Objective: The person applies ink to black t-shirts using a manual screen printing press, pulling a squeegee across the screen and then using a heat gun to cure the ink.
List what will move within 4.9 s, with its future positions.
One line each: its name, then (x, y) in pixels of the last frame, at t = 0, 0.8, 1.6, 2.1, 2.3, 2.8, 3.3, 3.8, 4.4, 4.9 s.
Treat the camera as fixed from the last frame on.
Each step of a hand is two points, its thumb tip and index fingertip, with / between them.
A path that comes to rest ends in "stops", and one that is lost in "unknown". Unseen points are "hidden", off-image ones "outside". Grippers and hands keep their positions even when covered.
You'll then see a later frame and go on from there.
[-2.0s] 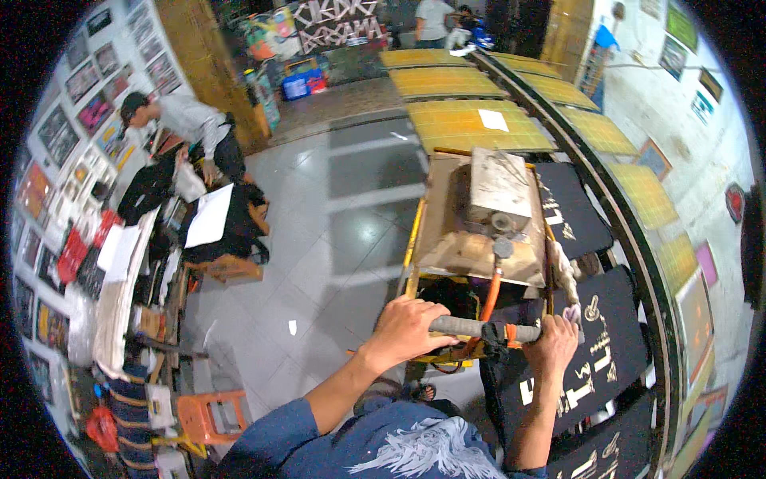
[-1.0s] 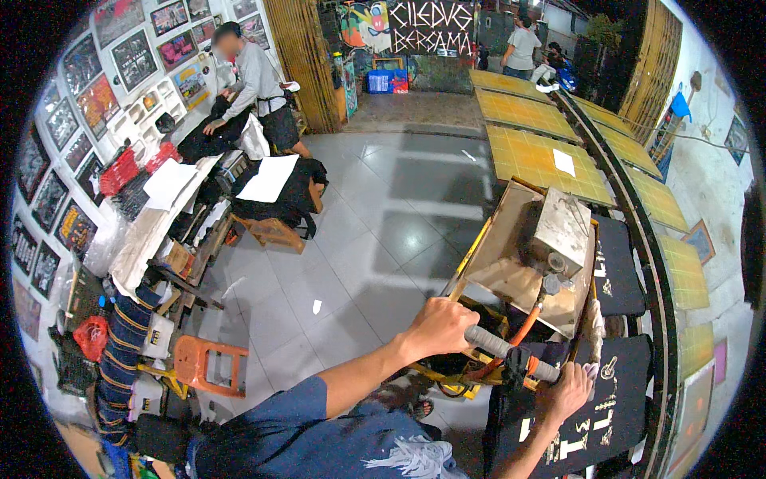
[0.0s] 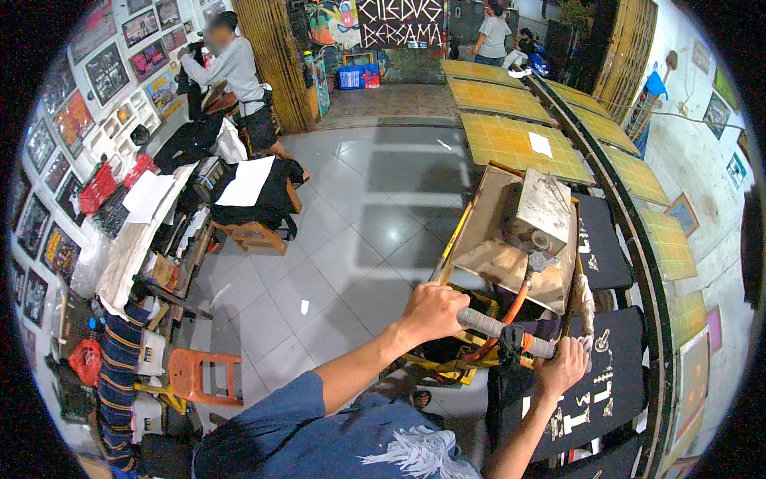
yellow-framed gas curing heater cart with metal hood: (515, 259) (517, 259) (518, 260) (523, 262) (523, 263) (525, 262) (514, 280) (468, 331) (370, 393) (320, 468)
left hand: (464, 318)/(458, 310) (471, 322)/(456, 310) (466, 319)/(458, 310) (466, 317)/(454, 310) (467, 321)/(455, 309) (467, 316)/(453, 310) (459, 310)/(445, 296) (423, 341)/(416, 311) (334, 413)/(323, 393) (252, 437)/(245, 426)
right hand: (548, 355)/(560, 350) (550, 355)/(560, 350) (549, 352)/(558, 348) (545, 353)/(557, 349) (541, 354)/(555, 349) (541, 353)/(555, 348) (535, 347)/(545, 339) (508, 368)/(516, 360) (430, 421)/(440, 412) outside

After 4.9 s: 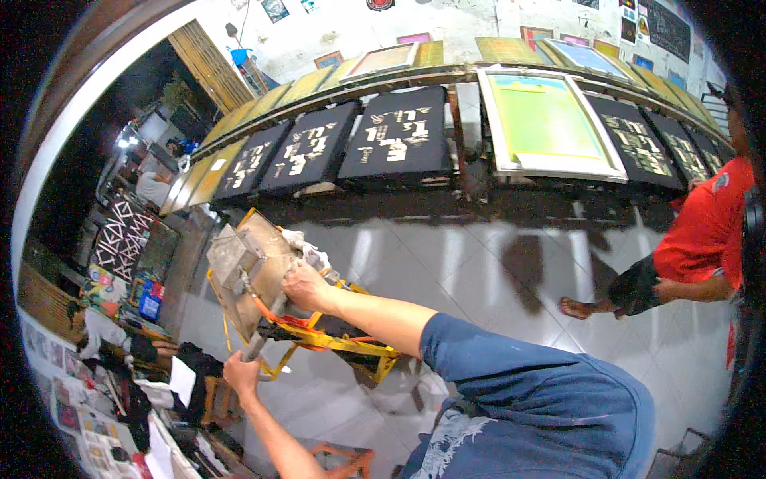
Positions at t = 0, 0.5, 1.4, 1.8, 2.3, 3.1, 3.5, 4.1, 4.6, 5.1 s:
yellow-framed gas curing heater cart with metal hood: (278, 293) (349, 355) outside outside hidden hidden hidden hidden hidden hidden
left hand: (255, 356)/(244, 356) (349, 415)/(336, 417) outside outside unknown
right hand: (299, 295)/(299, 289) (373, 322)/(371, 316) (584, 448)/(581, 445) (642, 446)/(641, 444) (697, 417)/(699, 413) unknown

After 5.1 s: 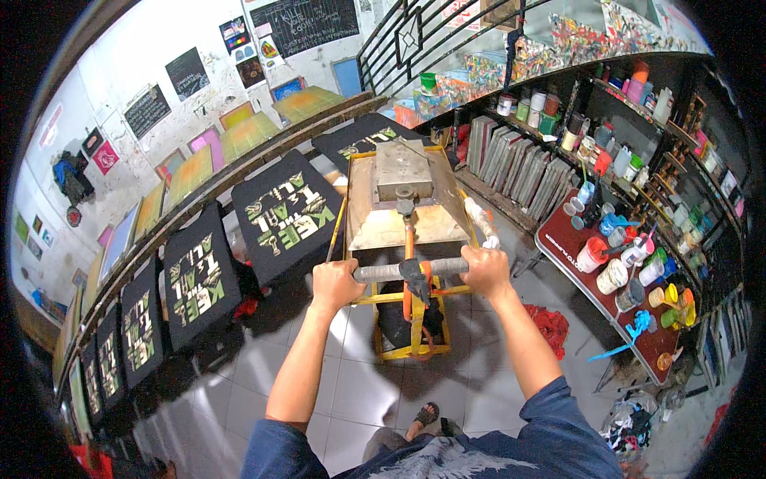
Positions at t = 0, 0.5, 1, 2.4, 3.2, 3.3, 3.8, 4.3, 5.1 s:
yellow-framed gas curing heater cart with metal hood: (407, 228) (414, 178) (409, 146) (376, 145) (366, 138) (367, 138) (360, 138) stops
left hand: (360, 278)/(352, 272) (406, 203)/(397, 201) (397, 186)/(390, 182) (331, 194)/(325, 186) (329, 166)/(323, 162) (331, 166)/(324, 161) stops
right hand: (464, 267)/(469, 257) (479, 182)/(476, 173) (467, 163)/(465, 159) (418, 182)/(417, 178) (405, 167)/(405, 160) (405, 166)/(405, 160) (385, 155)/(387, 138) (377, 132)/(376, 129) (375, 131)/(379, 125)

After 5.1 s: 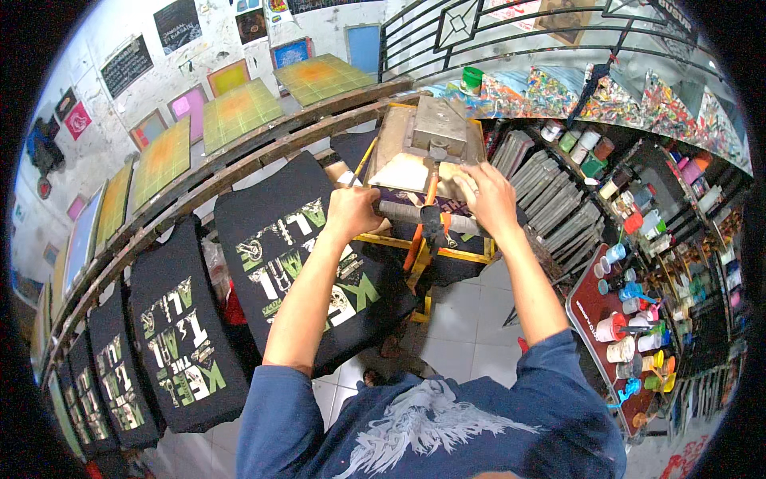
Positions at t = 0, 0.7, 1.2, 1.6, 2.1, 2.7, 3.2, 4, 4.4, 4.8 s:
yellow-framed gas curing heater cart with metal hood: (429, 182) (451, 183) (443, 187) (437, 186) (428, 187) (435, 184) (449, 177) (427, 176) (424, 186) (422, 183)
left hand: (383, 215)/(369, 205) (350, 210)/(343, 203) (330, 212)/(326, 191) (323, 203)/(313, 190) (296, 210)/(295, 203) (306, 208)/(306, 207) (336, 208)/(331, 205) (356, 204)/(330, 183) (349, 205)/(340, 182) (348, 210)/(335, 189)
right hand: (460, 181)/(465, 170) (448, 243)/(470, 240) (435, 257)/(443, 247) (437, 249)/(438, 240) (434, 250)/(433, 238) (439, 253)/(441, 238) (454, 246)/(460, 237) (487, 222)/(491, 235) stops

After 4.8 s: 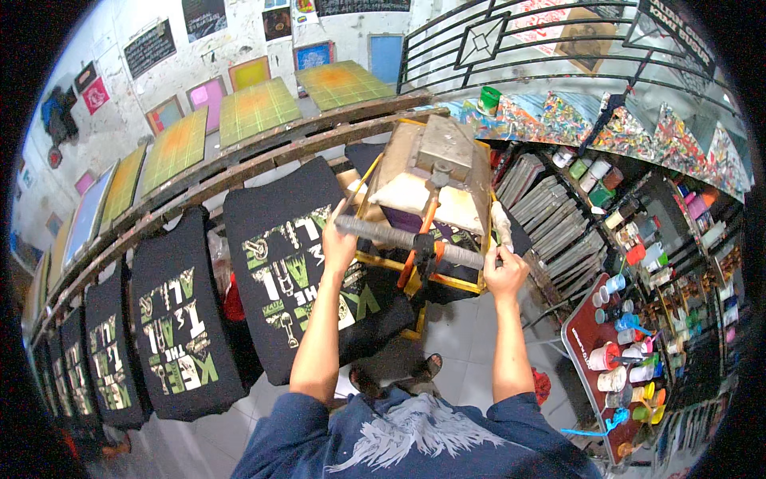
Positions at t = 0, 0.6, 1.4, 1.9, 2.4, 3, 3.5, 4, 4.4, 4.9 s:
yellow-framed gas curing heater cart with metal hood: (431, 201) (429, 209) (448, 205) (452, 202) (447, 206) (434, 210) (424, 211) (418, 213) (421, 210) (429, 214)
left hand: (357, 221)/(345, 198) (358, 312)/(335, 288) (376, 323)/(353, 307) (389, 313)/(364, 304) (384, 317)/(362, 308) (355, 337)/(366, 340) (341, 348)/(330, 341) (332, 355)/(323, 344) (334, 348)/(328, 341) (334, 341)/(326, 336)
right hand: (495, 247)/(497, 257) (504, 261)/(508, 266) (515, 238)/(521, 243) (518, 238)/(526, 244) (519, 240)/(527, 245) (517, 255)/(521, 251) (520, 256)/(523, 253) (518, 260)/(520, 252) (520, 256)/(522, 255) (515, 251)/(520, 252)

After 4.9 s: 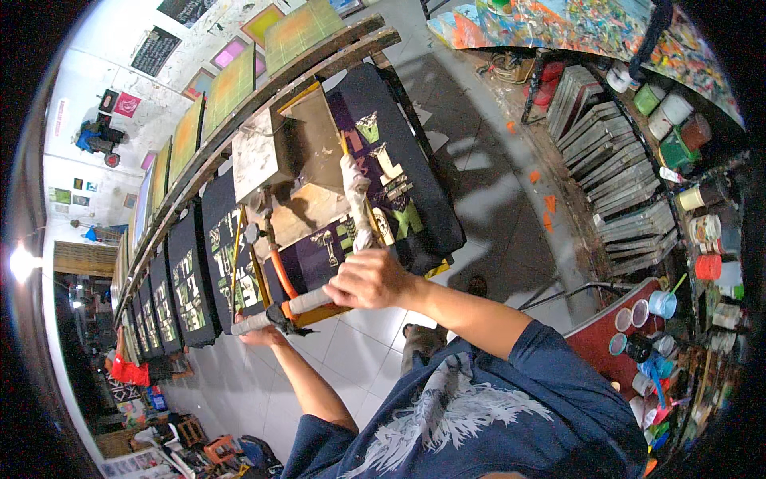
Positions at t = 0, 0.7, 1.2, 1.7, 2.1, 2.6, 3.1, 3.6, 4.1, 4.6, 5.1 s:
yellow-framed gas curing heater cart with metal hood: (302, 206) (293, 275) (310, 311) (297, 330) (306, 315) (312, 306) (319, 295) (330, 287) (325, 294) (305, 304) (302, 306)
left hand: (236, 316)/(237, 309) (277, 323)/(281, 320) (311, 371)/(315, 380) (307, 417)/(272, 391) (307, 397)/(307, 399) (297, 388)/(301, 391) (281, 387)/(292, 385) (271, 387)/(284, 382) (276, 388)/(287, 383) stops
right hand: (329, 287)/(347, 286) (371, 260)/(387, 260) (433, 353)/(445, 348) (425, 361)/(443, 361) (432, 333)/(450, 334) (402, 343)/(418, 343) (381, 365)/(399, 366) (378, 377)/(398, 382) (384, 374)/(399, 380) (390, 366)/(402, 374) (391, 362)/(405, 373)

